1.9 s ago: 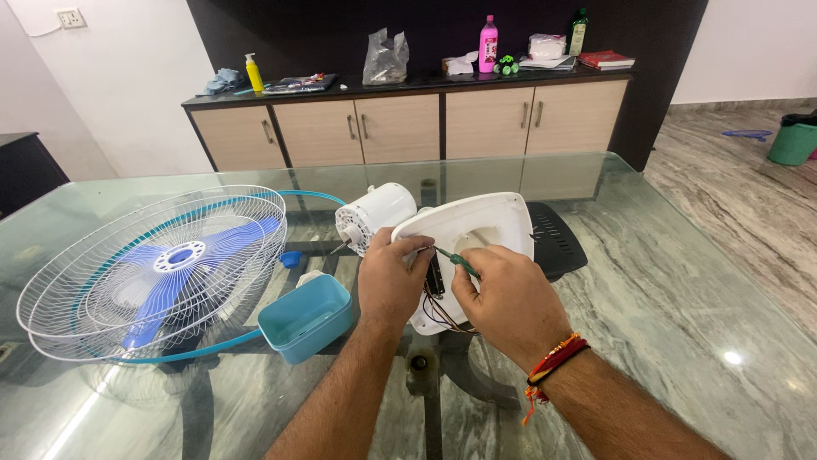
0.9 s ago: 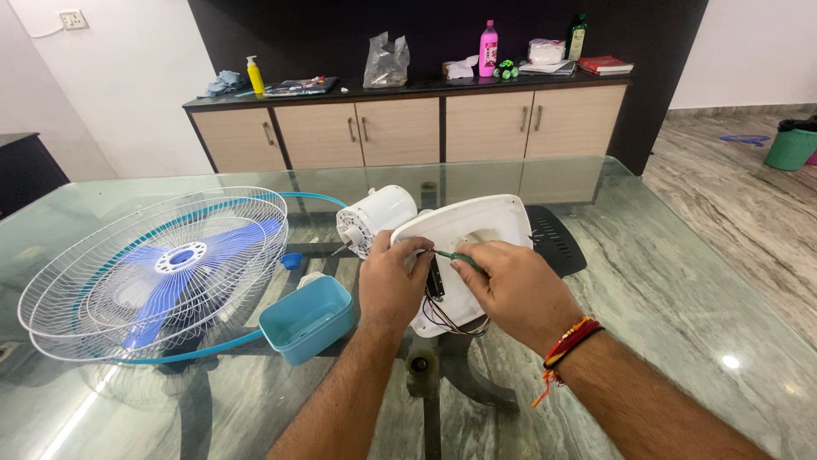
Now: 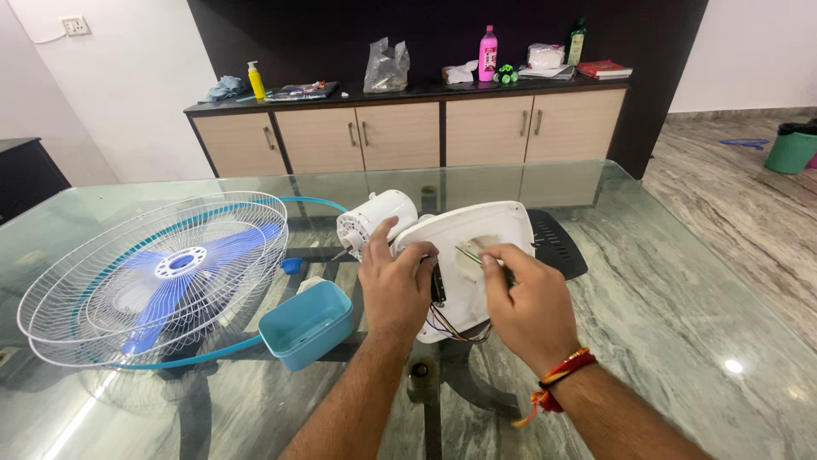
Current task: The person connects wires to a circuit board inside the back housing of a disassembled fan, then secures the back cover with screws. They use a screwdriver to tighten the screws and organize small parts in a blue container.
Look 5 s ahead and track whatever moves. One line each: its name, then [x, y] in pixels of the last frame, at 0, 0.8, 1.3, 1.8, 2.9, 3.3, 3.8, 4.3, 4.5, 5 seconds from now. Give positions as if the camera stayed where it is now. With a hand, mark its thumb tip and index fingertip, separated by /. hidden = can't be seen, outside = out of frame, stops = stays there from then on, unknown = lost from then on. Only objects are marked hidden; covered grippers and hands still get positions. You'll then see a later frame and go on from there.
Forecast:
green-handled screwdriver: [483, 262] [482, 272] [541, 332] [417, 362] [399, 386] stops
black vented base cover: [551, 245] [551, 245] [551, 245] [551, 245] [606, 321] [627, 339] [583, 318] [491, 306] [484, 299] [479, 298]
left hand: [431, 261]/[429, 253] [430, 256]/[428, 244] [392, 323]/[387, 323] [374, 347]/[375, 341] [400, 316]/[383, 298] [414, 305]/[379, 273] [399, 276]/[382, 247] [394, 278]/[385, 253] [390, 283]/[381, 255] [389, 275]/[377, 244]
right hand: [484, 260]/[479, 252] [497, 284]/[486, 271] [538, 340]/[542, 324] [416, 371]/[421, 352] [599, 359]/[628, 375] [646, 369]/[690, 346] [623, 297]/[607, 284] [547, 273]/[533, 262] [543, 266]/[525, 251] [523, 265]/[506, 248]

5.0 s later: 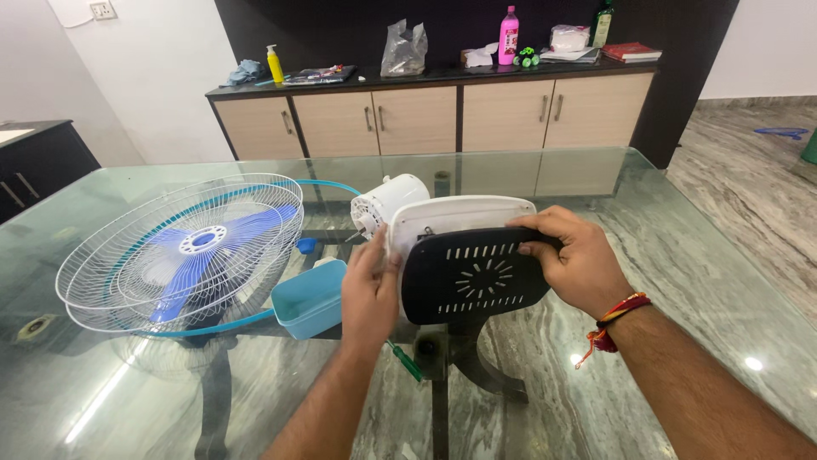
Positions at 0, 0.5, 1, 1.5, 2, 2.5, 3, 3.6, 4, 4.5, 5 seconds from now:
black vented base cover: [480, 275] [470, 279] [471, 278] [539, 282] [511, 283] [498, 336] [468, 331] [482, 318] [476, 276] [464, 240] [455, 244]
white fan body with motor: [435, 216] [437, 210] [437, 210] [426, 228] [426, 223] [423, 214] [428, 213] [434, 210] [435, 210] [403, 187] [399, 187]
left hand: [397, 254]/[387, 224] [404, 277]/[392, 256] [401, 284]/[387, 255] [429, 333]/[432, 279] [422, 295]/[406, 249] [427, 288]/[361, 230] [434, 290]/[351, 215] [439, 288]/[364, 218] [380, 239]/[390, 236] [414, 266]/[387, 232] [411, 265]/[394, 249]
right hand: [526, 247]/[511, 230] [511, 297]/[527, 264] [525, 299]/[526, 274] [593, 290]/[585, 267] [572, 300]/[564, 284] [549, 324]/[551, 313] [524, 315]/[526, 303] [532, 301]/[534, 290] [527, 282]/[527, 270] [514, 261]/[531, 246] [517, 263]/[517, 239]

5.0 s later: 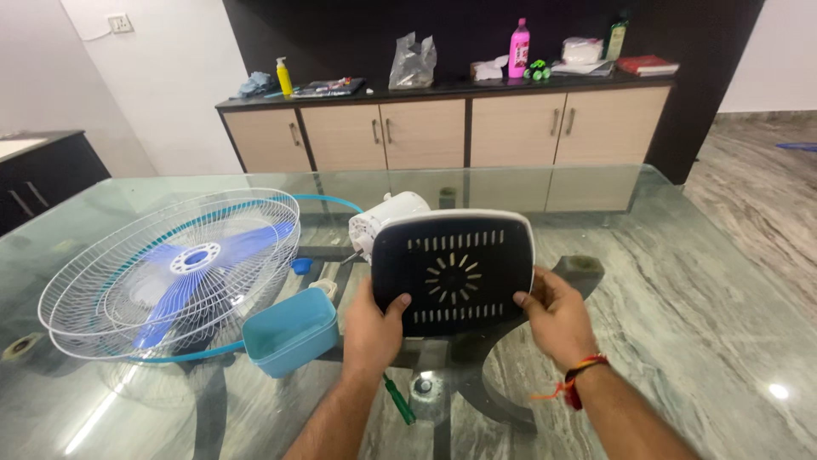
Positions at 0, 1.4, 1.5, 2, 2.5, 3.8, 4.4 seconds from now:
green-handled screwdriver: [391, 386] [391, 386] [391, 386] [391, 386] [409, 383] hidden [428, 378]
black vented base cover: [453, 277] [456, 293] [461, 295] [452, 291] [462, 290] [460, 278] [469, 290]
white fan body with motor: [396, 213] [396, 223] [395, 223] [389, 222] [397, 229] [392, 223] [394, 232]
left hand: [407, 297]/[389, 279] [402, 290]/[383, 284] [410, 304]/[391, 292] [405, 311]/[390, 279] [413, 322]/[392, 296] [415, 314]/[403, 297] [423, 328]/[386, 279]
right hand: [520, 295]/[521, 269] [522, 311]/[526, 290] [529, 309]/[532, 289] [504, 323]/[531, 321] [410, 387]/[413, 376] [415, 397]/[399, 395] [402, 281]/[420, 220]

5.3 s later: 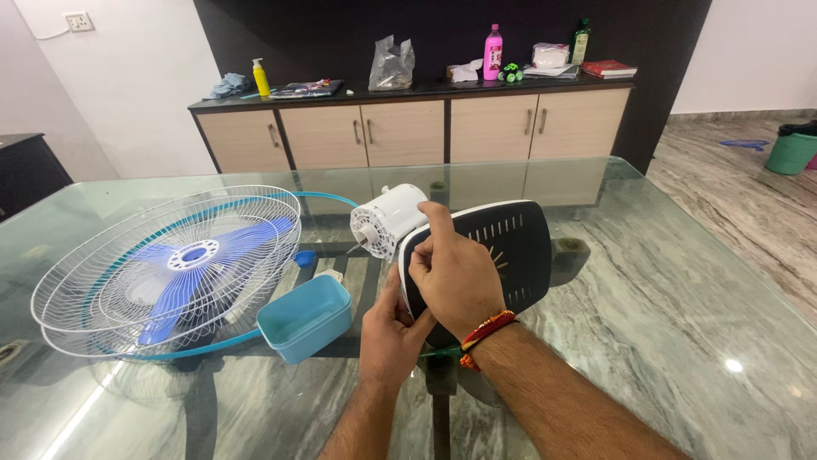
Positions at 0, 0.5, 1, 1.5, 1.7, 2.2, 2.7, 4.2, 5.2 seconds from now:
green-handled screwdriver: [440, 353] [440, 353] [440, 353] [471, 289] [439, 269] [430, 271] [427, 273] [426, 274] [411, 262]
black vented base cover: [483, 266] [480, 264] [468, 265] stops
right hand: [415, 257]/[422, 212] [411, 247]/[428, 209] [435, 322]/[449, 314] [482, 303]/[484, 297] [447, 282]/[452, 270] [434, 286]/[438, 272] [432, 289]/[434, 275] [431, 285]/[433, 272] [418, 255]/[439, 268]

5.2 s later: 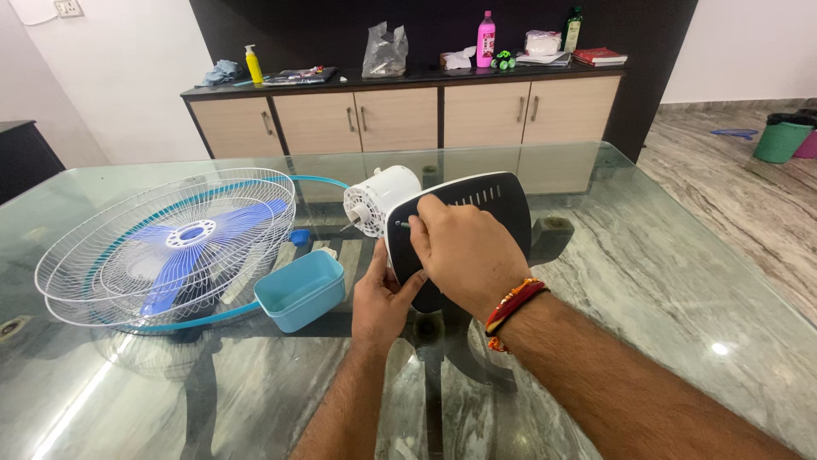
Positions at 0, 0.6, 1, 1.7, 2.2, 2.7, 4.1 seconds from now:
green-handled screwdriver: [408, 225] [408, 225] [410, 230] [415, 231] [418, 232] hidden [424, 233]
right hand: [415, 222]/[436, 235] [419, 220]/[441, 235] [420, 225]/[440, 238] [415, 225]/[431, 225] [416, 235]/[425, 229] [409, 216]/[422, 225] [406, 224]/[415, 222]

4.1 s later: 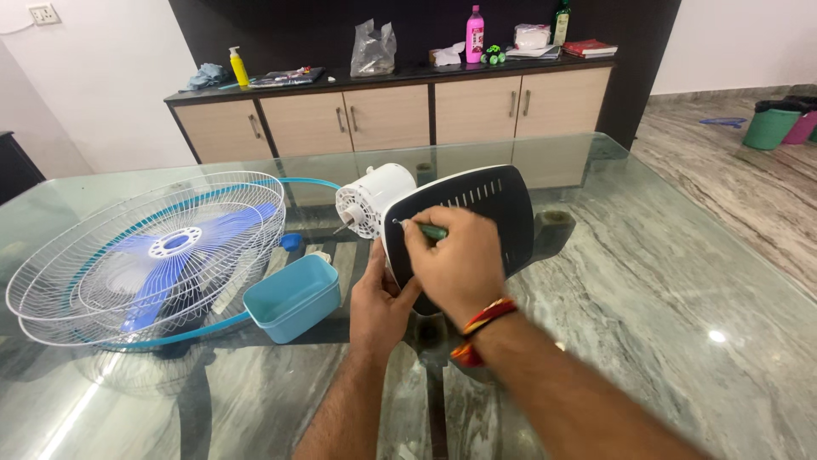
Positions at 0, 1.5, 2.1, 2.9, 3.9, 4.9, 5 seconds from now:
green-handled screwdriver: [425, 229] [522, 266] [504, 289] [508, 312] stops
white fan body with motor: [382, 197] [394, 182] stops
blue plastic container: [292, 298] [292, 298] [313, 309] [359, 332] [359, 319] [301, 309] [301, 309]
left hand: [420, 277]/[389, 233] [381, 266]/[355, 232] [312, 347]/[298, 341] [355, 369]/[311, 301] [363, 376]/[321, 305] [429, 243]/[407, 186] [465, 214]/[462, 161]
right hand: [404, 221]/[413, 219] [517, 277]/[512, 265] [498, 298]/[492, 286] [438, 332]/[432, 320] [364, 364]/[359, 348] [534, 255]/[526, 253] [540, 252]/[532, 251]

